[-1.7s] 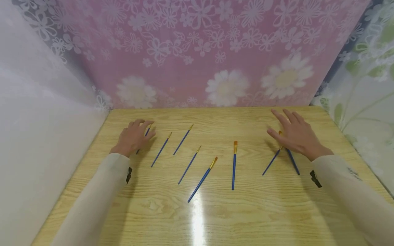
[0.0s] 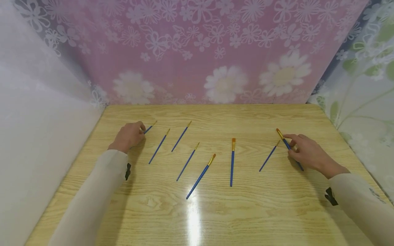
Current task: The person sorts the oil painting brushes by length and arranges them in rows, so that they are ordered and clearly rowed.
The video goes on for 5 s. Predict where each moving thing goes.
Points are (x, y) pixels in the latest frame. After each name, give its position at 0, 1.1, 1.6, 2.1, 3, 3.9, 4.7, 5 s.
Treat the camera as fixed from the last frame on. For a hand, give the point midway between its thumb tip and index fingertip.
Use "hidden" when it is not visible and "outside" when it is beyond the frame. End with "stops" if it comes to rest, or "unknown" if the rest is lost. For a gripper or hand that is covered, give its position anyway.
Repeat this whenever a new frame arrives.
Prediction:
thin blue paintbrush: (145, 133) (154, 128) (178, 125) (197, 123) (204, 123) (208, 123) stops
left hand: (149, 132) (161, 126) (185, 123) (202, 122) (209, 122) (198, 124) (192, 133) (192, 133)

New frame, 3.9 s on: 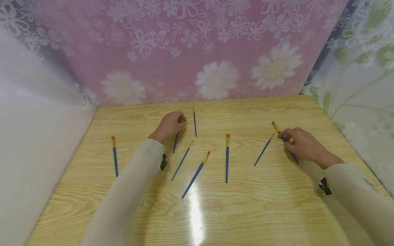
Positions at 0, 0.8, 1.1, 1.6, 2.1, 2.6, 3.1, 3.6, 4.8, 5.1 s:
thin blue paintbrush: (177, 136) (177, 136) (176, 136) (177, 133) (177, 133) (177, 131) (180, 128) (190, 125) (196, 121) (196, 121)
left hand: (190, 123) (185, 132) (185, 131) (183, 131) (182, 131) (182, 129) (187, 125) (198, 119) (209, 117) (208, 116)

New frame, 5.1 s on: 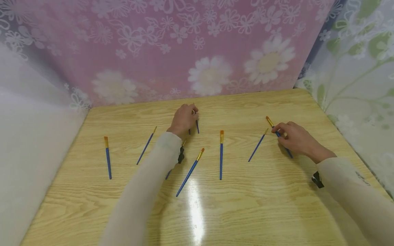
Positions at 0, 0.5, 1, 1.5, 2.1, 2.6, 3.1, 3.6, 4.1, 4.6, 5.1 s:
thin blue paintbrush: (177, 159) (177, 159) (177, 159) (177, 159) (175, 155) (174, 153) (170, 145) (176, 132) (180, 124) (181, 120) (181, 120)
left hand: (202, 114) (192, 122) (186, 137) (185, 150) (182, 154) (180, 152) (180, 141) (184, 128) (187, 120) (188, 117) (188, 117)

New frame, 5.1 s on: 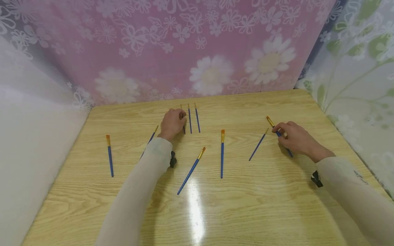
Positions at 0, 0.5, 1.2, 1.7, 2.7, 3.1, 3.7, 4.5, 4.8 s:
thin blue paintbrush: (149, 143) (149, 143) (149, 143) (148, 143) (149, 140) (153, 135) (165, 125) (174, 120) (175, 120)
left hand: (190, 117) (186, 116) (168, 126) (158, 135) (156, 139) (161, 132) (172, 122) (181, 116) (181, 117)

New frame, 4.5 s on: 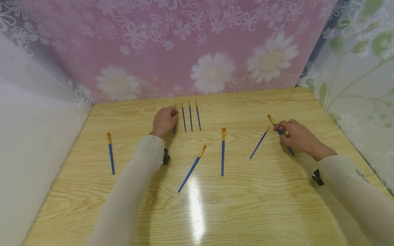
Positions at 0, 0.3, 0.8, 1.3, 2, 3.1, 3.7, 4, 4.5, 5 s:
long thick blue paintbrush: (192, 168) (192, 168) (192, 168) (192, 168) (192, 168) (177, 158) (174, 162) stops
left hand: (182, 115) (182, 115) (181, 117) (191, 135) (200, 161) (186, 152) (182, 154) (181, 155) (182, 157) (167, 150)

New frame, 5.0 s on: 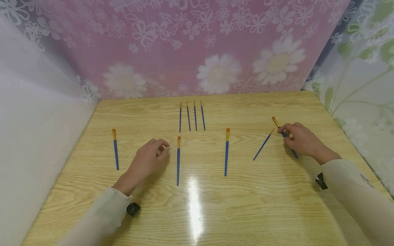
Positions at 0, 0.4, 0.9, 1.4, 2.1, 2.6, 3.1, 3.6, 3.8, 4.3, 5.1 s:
long flat blue paintbrush: (116, 149) (116, 149) (114, 150) (116, 149) (119, 148) (144, 148) (176, 155) (187, 159) stops
left hand: (172, 148) (143, 143) (123, 141) (121, 142) (128, 142) (153, 141) (183, 149) (195, 155) (196, 156) (196, 156) (219, 149)

